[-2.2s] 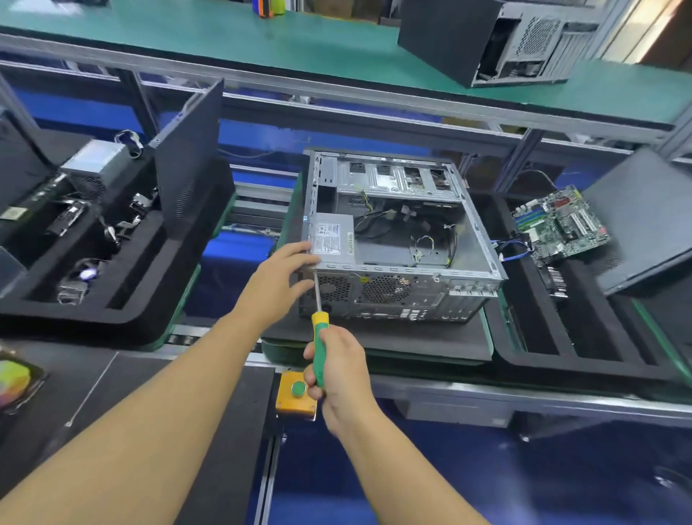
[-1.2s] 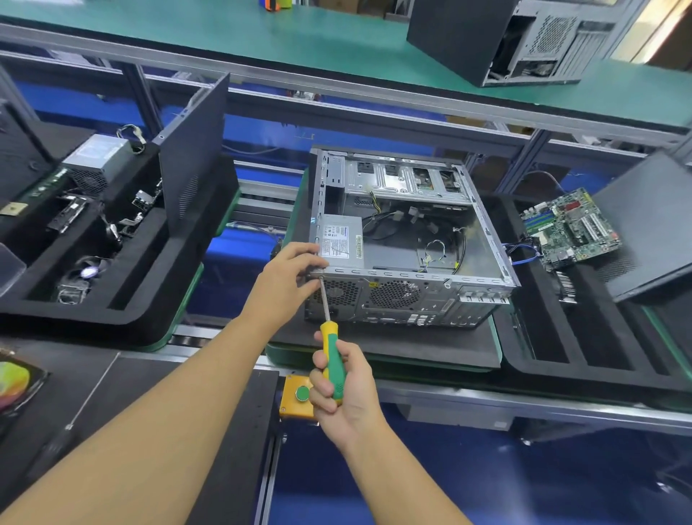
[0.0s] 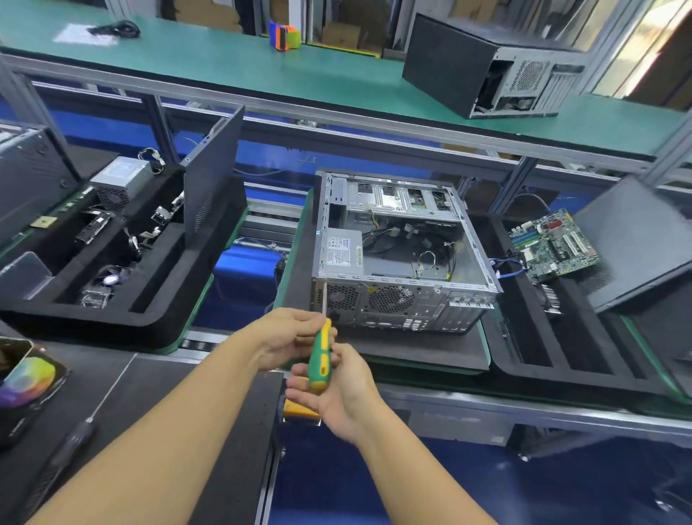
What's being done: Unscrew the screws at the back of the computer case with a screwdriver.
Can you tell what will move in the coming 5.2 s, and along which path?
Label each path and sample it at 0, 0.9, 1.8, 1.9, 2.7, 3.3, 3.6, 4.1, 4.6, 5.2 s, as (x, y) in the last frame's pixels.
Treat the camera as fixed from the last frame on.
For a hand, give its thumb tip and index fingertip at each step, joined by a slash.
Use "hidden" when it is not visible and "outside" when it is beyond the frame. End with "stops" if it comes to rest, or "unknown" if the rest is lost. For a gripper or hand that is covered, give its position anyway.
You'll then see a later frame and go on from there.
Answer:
left hand: (325, 320)/(331, 324) (339, 326)/(335, 337) (338, 334)/(340, 328) (339, 334)/(342, 329) (341, 333)/(344, 326) (339, 333)/(343, 327) (339, 334)/(343, 326) (334, 335)/(340, 327) (340, 334)/(333, 336) (331, 328)/(330, 331)
right hand: (326, 346)/(302, 357) (308, 346)/(311, 353) (314, 356)/(314, 352) (315, 357)/(314, 352) (317, 355)/(317, 353) (314, 356)/(315, 354) (315, 356)/(316, 353) (313, 357)/(318, 353) (307, 351)/(320, 354) (310, 342)/(315, 349)

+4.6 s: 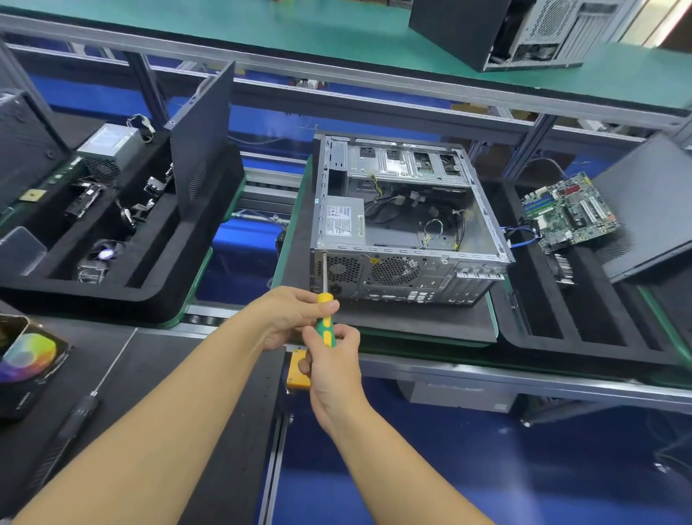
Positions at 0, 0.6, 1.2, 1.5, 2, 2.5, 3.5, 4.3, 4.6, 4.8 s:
green and yellow screwdriver: (325, 314) (322, 314) (325, 317) (331, 321) (329, 320) (329, 320) (336, 310) (341, 321) (379, 303) (446, 261)
left hand: (340, 307)/(333, 309) (331, 301)/(330, 305) (332, 303)/(334, 296) (341, 297)/(338, 305) (332, 293)/(334, 304) (333, 308)/(338, 302) (330, 256)/(329, 263) (327, 259)/(332, 264) (320, 278)/(324, 281) (397, 280)/(399, 289)
right hand: (306, 326)/(320, 328) (308, 317)/(314, 323) (318, 315)/(310, 322) (317, 328)/(312, 330) (318, 325)/(304, 329) (321, 337)/(308, 337) (319, 333)/(333, 323) (331, 351)/(335, 343) (366, 329)/(364, 321) (422, 288)/(410, 269)

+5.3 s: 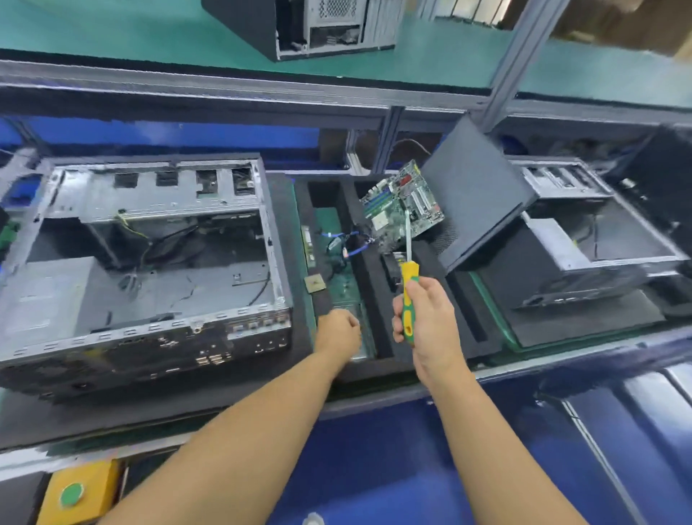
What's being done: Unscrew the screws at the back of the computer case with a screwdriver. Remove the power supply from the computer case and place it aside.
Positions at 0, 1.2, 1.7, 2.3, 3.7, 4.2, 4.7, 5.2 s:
green and yellow screwdriver: (410, 281) (199, 272) (225, 294) stops
gray power supply with cables: (54, 305) (54, 305) (54, 305) (57, 279) (81, 267) (127, 263) (103, 240) (108, 171)
left hand: (351, 329)/(362, 333) (70, 380)/(105, 285) (61, 370)/(100, 279) (71, 358)/(73, 279) (20, 252)/(19, 246) (146, 295)/(100, 253) (83, 247)/(63, 233) (142, 206)/(63, 167)
right hand: (407, 284)/(401, 288) (211, 282)/(218, 266) (66, 251)/(82, 258) (45, 289)/(61, 236) (87, 310)/(60, 214) (160, 298)/(99, 218) (130, 226)/(159, 202) (44, 145)/(117, 176)

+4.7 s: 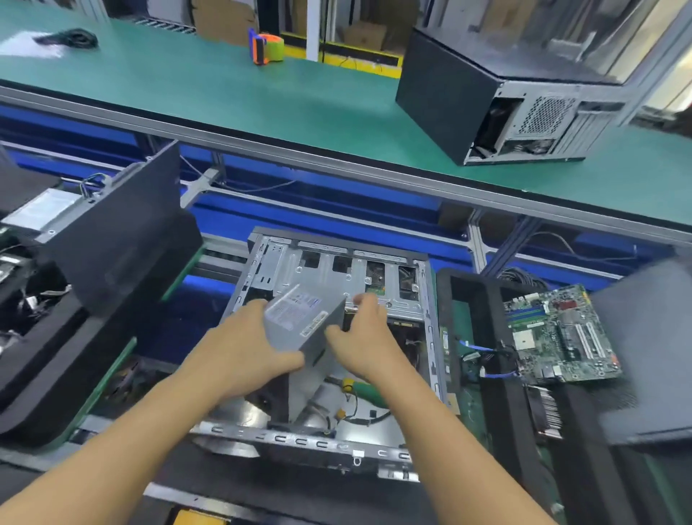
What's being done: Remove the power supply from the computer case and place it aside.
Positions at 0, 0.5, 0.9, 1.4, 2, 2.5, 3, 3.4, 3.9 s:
gray power supply with cables: (302, 338) (343, 301) (355, 326) (345, 368) (390, 289) (470, 335) (549, 311) (571, 289) (504, 285)
left hand: (300, 360)/(281, 330) (373, 355)/(313, 292) (395, 392)/(368, 302) (329, 314)/(345, 292) (338, 204)/(347, 235) (397, 280)/(412, 262) (458, 247)/(450, 257) (521, 248)/(521, 240) (473, 250)/(479, 254)
right hand: (324, 328)/(347, 303) (312, 278)/(341, 296) (372, 287)/(367, 305) (387, 328)/(346, 340) (435, 259)/(409, 275) (522, 306)/(499, 293) (596, 290)/(642, 248) (580, 274)/(631, 238) (496, 271)/(534, 259)

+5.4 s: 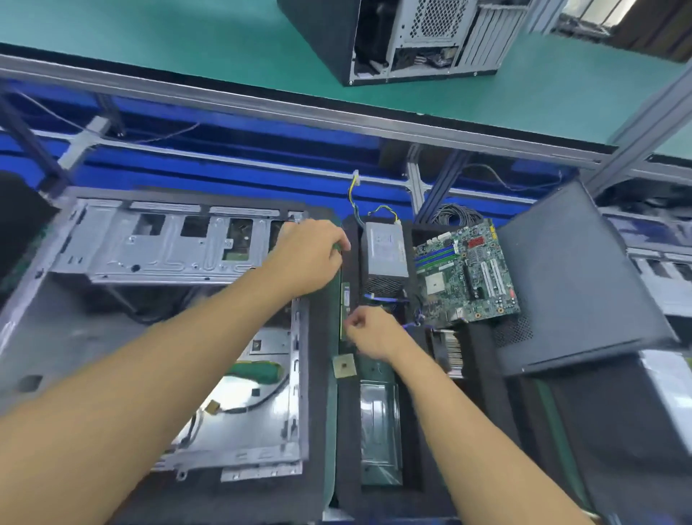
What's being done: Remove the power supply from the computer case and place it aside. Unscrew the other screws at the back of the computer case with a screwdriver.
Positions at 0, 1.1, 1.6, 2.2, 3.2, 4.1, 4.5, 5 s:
green and yellow screwdriver: (249, 371) (252, 353) (235, 345) (229, 409) (196, 517) outside (194, 515) (203, 510)
left hand: (332, 248)/(347, 249) (102, 495)/(121, 449) (113, 489)/(135, 433) (145, 479)/(174, 422) (141, 482)/(171, 424) (154, 471)/(177, 415) (136, 475)/(166, 426) outside
right hand: (350, 328)/(344, 332) (263, 381)/(259, 350) (221, 366)/(230, 351) (157, 523)/(137, 479) outside outside outside outside

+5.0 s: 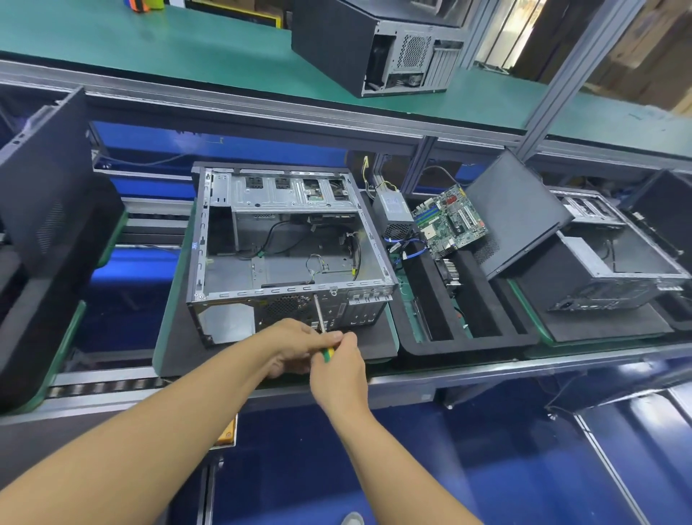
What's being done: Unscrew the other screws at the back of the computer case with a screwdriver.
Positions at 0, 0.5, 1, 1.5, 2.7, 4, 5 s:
left hand: (344, 334)/(327, 350) (337, 335)/(343, 345) (335, 343)/(339, 346) (342, 347)/(334, 354) (340, 349)/(337, 352) (344, 346)/(341, 349) (342, 343)/(341, 347)
right hand: (318, 349)/(329, 346) (334, 370)/(339, 381) (339, 361)/(313, 379) (325, 363)/(295, 387) (328, 373)/(343, 380) (331, 361)/(338, 369) (323, 381)/(339, 374)

